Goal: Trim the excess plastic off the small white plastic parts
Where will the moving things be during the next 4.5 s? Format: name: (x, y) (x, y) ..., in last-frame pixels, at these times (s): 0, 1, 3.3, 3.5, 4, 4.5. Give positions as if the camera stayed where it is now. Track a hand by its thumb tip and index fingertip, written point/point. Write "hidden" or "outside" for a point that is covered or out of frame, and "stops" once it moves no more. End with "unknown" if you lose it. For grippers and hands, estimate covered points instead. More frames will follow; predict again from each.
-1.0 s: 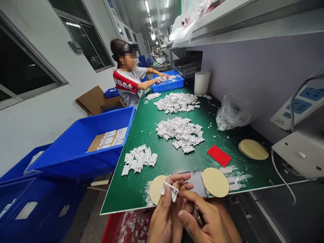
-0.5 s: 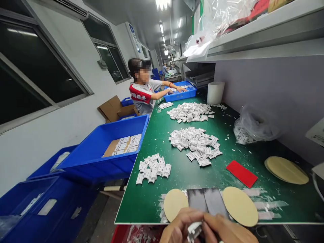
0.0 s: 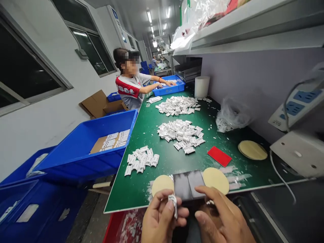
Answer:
small white plastic part: (173, 205) (192, 218) (197, 213) (195, 211) (195, 209) (196, 217)
metal trimming knife: (211, 205) (204, 210) (212, 212) (210, 210) (209, 208) (213, 215)
left hand: (180, 200)/(172, 194) (194, 208)/(185, 201) (202, 231)/(186, 196) (195, 221)/(185, 198) (199, 216)/(184, 195) (192, 210)/(187, 204)
right hand: (200, 214)/(198, 194) outside/(211, 216) (200, 206)/(200, 232) (203, 205)/(198, 229) (199, 204)/(195, 227) (204, 208)/(209, 236)

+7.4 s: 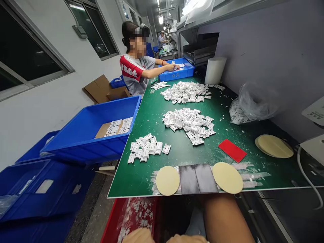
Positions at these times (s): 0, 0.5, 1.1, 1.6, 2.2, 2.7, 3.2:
small white plastic part: hidden hidden (192, 229) (194, 223) (197, 228) (198, 228) (200, 221)
metal trimming knife: hidden hidden (209, 242) (212, 233) (212, 226) (212, 232) (224, 238)

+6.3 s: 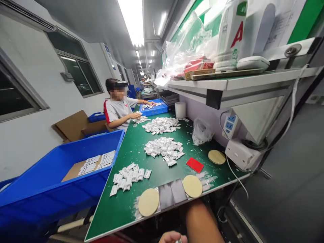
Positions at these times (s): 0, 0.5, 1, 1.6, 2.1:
small white plastic part: hidden hidden hidden outside (181, 239)
metal trimming knife: hidden hidden hidden outside (190, 242)

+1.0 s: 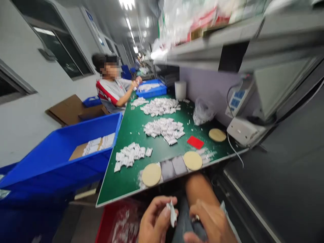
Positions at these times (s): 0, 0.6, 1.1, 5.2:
small white plastic part: hidden (185, 211) (185, 203) hidden

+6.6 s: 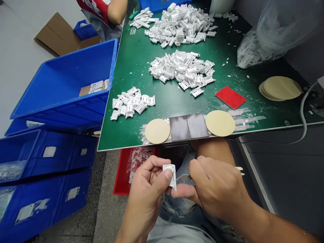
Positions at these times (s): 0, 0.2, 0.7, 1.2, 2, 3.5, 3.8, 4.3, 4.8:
small white plastic part: (170, 176) (172, 175) (166, 170) (172, 85) (160, 75) (160, 86) (160, 85) (160, 85) (151, 96)
metal trimming knife: (185, 176) (187, 177) (187, 185) (205, 117) (200, 77) (172, 86) (171, 87) (170, 93) (217, 74)
left hand: (171, 169)/(166, 164) (173, 168)/(168, 163) (168, 160)/(162, 158) (174, 78)/(172, 78) (159, 64)/(160, 63) (160, 69)/(161, 75) (161, 67)/(162, 73) (159, 65)/(161, 70) (157, 89)/(152, 93)
right hand: (174, 193)/(196, 182) (177, 192)/(196, 182) (179, 196)/(193, 184) (180, 105)/(183, 107) (172, 75)/(178, 86) (157, 90)/(179, 96) (159, 87)/(178, 97) (158, 91)/(176, 103) (204, 79)/(209, 78)

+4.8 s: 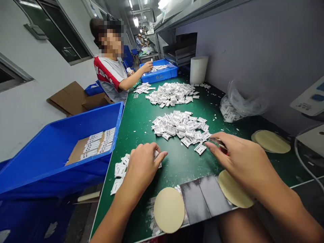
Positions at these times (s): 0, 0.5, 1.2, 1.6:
metal trimming knife: (218, 142) (201, 166) (190, 173) (232, 152)
small white plastic part: (200, 148) (191, 152) (178, 156) (172, 148)
left hand: (164, 152)/(159, 155) (165, 146)/(168, 146) (178, 161)/(177, 161) (169, 151)/(167, 148)
right hand: (208, 147)/(211, 144) (205, 157)/(196, 157) (189, 163)/(179, 156) (200, 152)/(193, 153)

